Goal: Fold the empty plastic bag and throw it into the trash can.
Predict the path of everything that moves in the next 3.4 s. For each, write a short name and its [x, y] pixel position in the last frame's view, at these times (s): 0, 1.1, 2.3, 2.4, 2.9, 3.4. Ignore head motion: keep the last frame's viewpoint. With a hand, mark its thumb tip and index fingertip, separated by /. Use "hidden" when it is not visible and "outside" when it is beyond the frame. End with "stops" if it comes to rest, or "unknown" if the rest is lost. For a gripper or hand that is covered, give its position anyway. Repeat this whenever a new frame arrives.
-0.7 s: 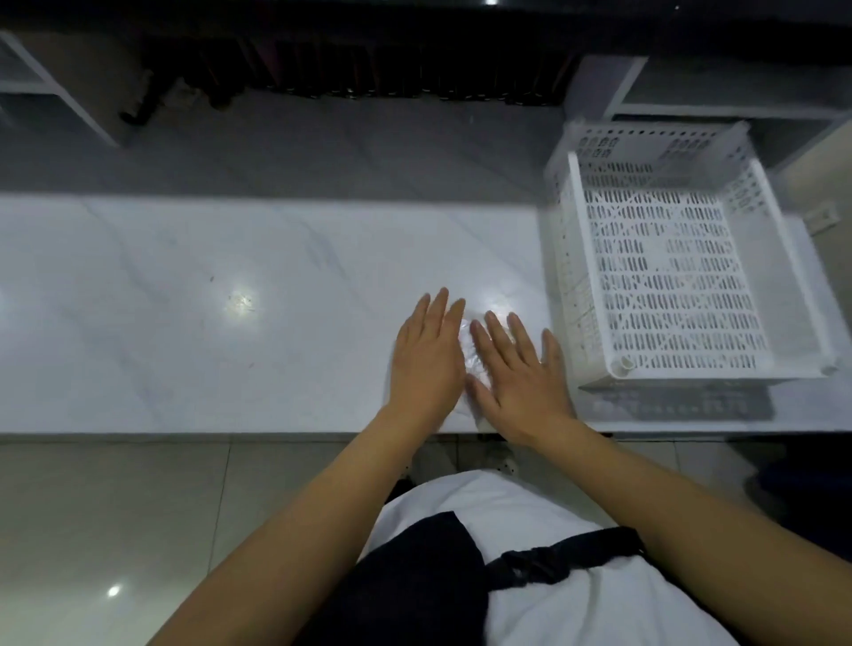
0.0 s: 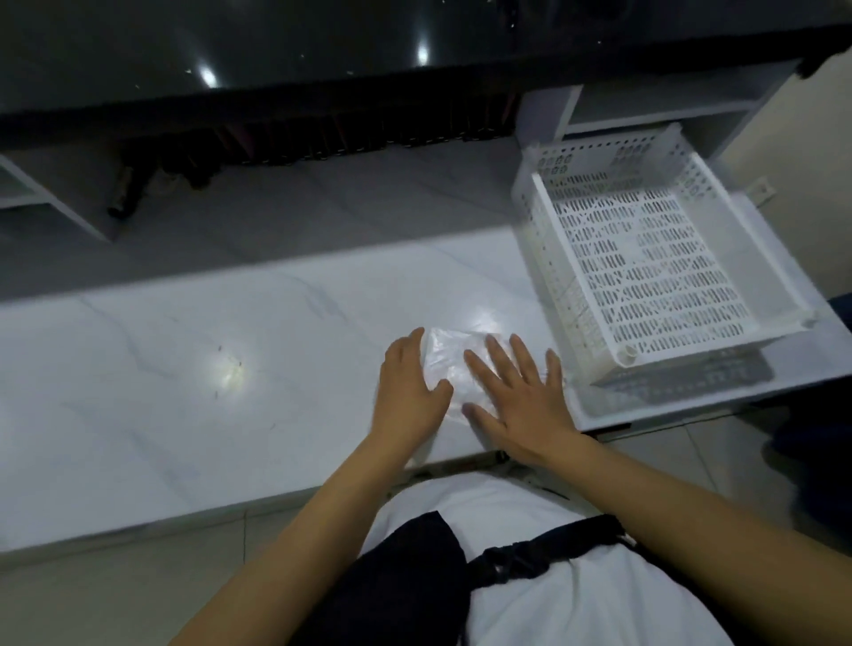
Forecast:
clear plastic bag: [466, 373] [599, 444] outside outside outside [802, 345]
left hand: [446, 376]/[421, 328] [575, 431]/[580, 431] outside outside outside [781, 362]/[800, 359]
right hand: [467, 400]/[470, 349] [616, 479]/[613, 453] outside outside outside outside/[851, 364]

